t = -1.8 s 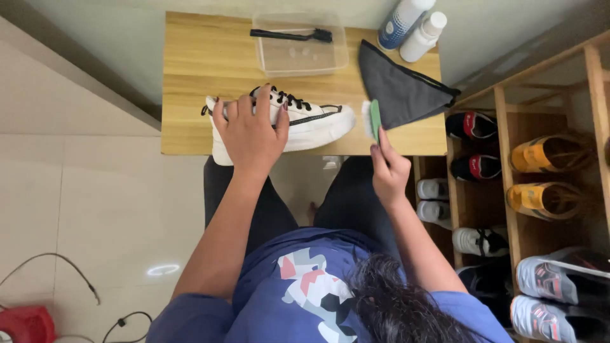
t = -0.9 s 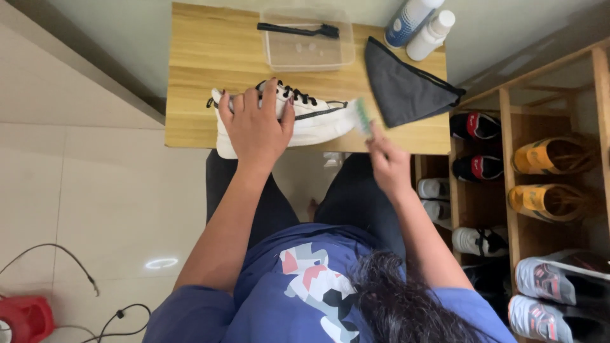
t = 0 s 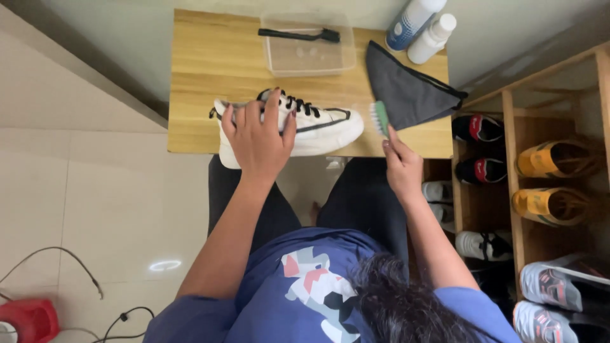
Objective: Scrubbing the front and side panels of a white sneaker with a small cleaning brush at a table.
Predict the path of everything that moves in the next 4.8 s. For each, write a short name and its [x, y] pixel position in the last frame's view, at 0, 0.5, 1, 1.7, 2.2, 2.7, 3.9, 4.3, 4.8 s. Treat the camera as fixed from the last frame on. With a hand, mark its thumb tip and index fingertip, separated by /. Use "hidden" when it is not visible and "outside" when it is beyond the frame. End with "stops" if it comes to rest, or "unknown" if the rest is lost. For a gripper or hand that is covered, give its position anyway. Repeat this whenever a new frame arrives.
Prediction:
green cleaning brush with white bristles: [384, 130] [391, 127] [363, 126] [371, 130] [345, 138] [346, 138] [349, 134] [410, 112] [368, 115]
left hand: [291, 110]/[277, 94] [302, 138]/[304, 117] [309, 147]/[307, 126] [311, 146]/[307, 129] [310, 146]/[306, 127] [310, 147]/[306, 127] [309, 146]/[307, 127] [301, 120]/[306, 105] [289, 106]/[292, 97]
right hand: [386, 145]/[389, 128] [391, 142]/[394, 127] [366, 140]/[366, 124] [373, 148]/[374, 132] [352, 155]/[347, 140] [354, 155]/[349, 144] [355, 153]/[353, 149] [408, 128]/[414, 109] [370, 133]/[373, 115]

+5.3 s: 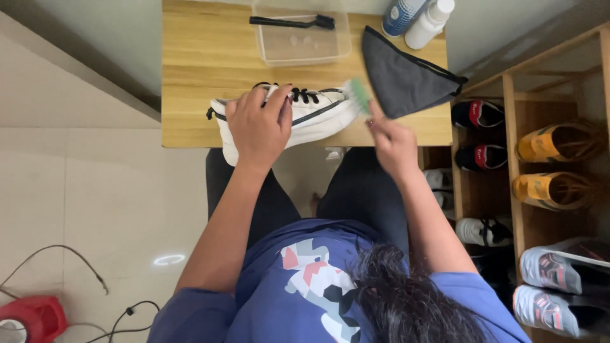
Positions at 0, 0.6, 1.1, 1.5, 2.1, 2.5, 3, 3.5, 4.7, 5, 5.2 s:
white sneaker with black laces: [289, 119] [285, 110] [286, 109] [287, 110] [287, 109] [284, 103] [284, 102] [283, 101] [286, 114] stops
green cleaning brush with white bristles: [365, 107] [364, 95] [364, 101] [369, 98] [366, 98] [362, 94] [359, 87] [355, 87] [360, 113] [360, 113] [354, 119]
left hand: [286, 99]/[289, 89] [285, 89]/[286, 77] [285, 87]/[286, 76] [285, 90]/[287, 78] [285, 89]/[286, 77] [279, 79]/[282, 70] [279, 76]/[281, 69] [280, 77]/[281, 69] [290, 98]/[291, 86] stops
right hand: [370, 126]/[369, 115] [370, 116]/[367, 103] [370, 123]/[369, 111] [372, 117]/[374, 100] [367, 119]/[370, 101] [364, 111]/[369, 92] [361, 103]/[364, 84] [361, 106]/[360, 87] [363, 130]/[364, 111] [362, 129]/[362, 111] [357, 137]/[358, 119]

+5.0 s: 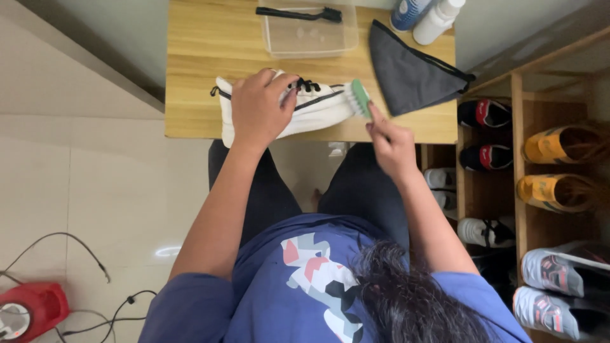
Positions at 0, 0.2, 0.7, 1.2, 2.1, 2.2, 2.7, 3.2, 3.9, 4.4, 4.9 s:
green cleaning brush with white bristles: [365, 109] [359, 114] [369, 107] [362, 118] [376, 104] [367, 108] [374, 105] [376, 104] [365, 110] [361, 116] [354, 120]
right hand: [367, 125]/[368, 107] [361, 133]/[362, 115] [371, 126]/[373, 106] [362, 136]/[364, 117] [378, 121]/[378, 102] [366, 129]/[368, 111] [372, 127]/[371, 113] [375, 121]/[374, 106] [365, 129]/[365, 112] [360, 134]/[359, 132] [353, 138]/[354, 124]

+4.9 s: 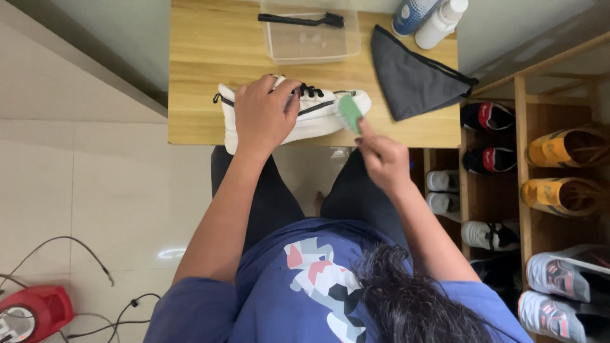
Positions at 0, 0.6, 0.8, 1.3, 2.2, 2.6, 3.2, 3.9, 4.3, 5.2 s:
green cleaning brush with white bristles: [356, 125] [376, 106] [361, 119] [357, 122] [367, 117] [368, 112] [363, 124] [366, 118] [378, 106] [378, 115]
right hand: [356, 143]/[356, 129] [378, 125]/[379, 108] [359, 138]/[362, 121] [359, 143]/[362, 125] [364, 134]/[361, 129] [362, 133]/[361, 124] [358, 141]/[358, 136] [364, 134]/[370, 116] [376, 123]/[380, 106] [382, 133]/[384, 117]

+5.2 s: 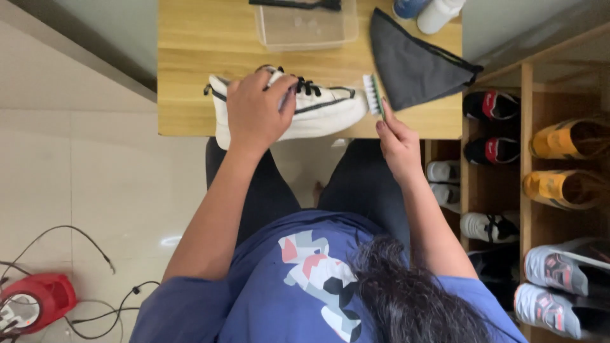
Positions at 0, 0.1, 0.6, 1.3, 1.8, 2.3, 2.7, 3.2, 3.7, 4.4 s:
green cleaning brush with white bristles: [376, 106] [377, 105] [376, 106] [370, 103] [370, 107] [359, 109] [376, 103] [375, 105] [372, 103] [367, 112]
right hand: [380, 125]/[382, 107] [378, 117]/[382, 98] [380, 121]/[381, 101] [374, 120]/[375, 97] [373, 123]/[373, 101] [361, 129]/[362, 106] [380, 122]/[381, 100] [376, 122]/[378, 101] [372, 119]/[376, 99] [367, 127]/[373, 108]

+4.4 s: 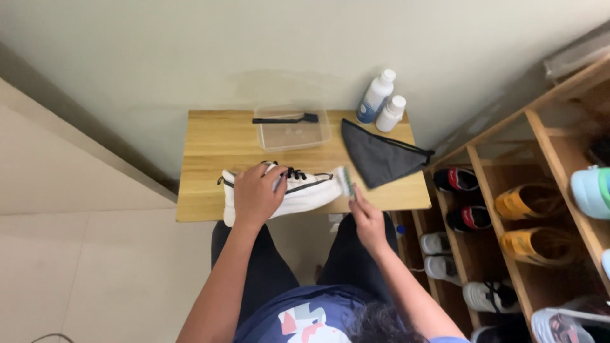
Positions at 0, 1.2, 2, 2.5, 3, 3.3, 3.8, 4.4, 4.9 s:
right hand: [351, 203]/[353, 187] [354, 198]/[354, 179] [345, 204]/[345, 187] [351, 196]/[352, 178] [359, 198]/[358, 180] [352, 199]/[352, 181] [346, 196]/[346, 179] [352, 190]/[351, 174] [353, 191]/[350, 179]

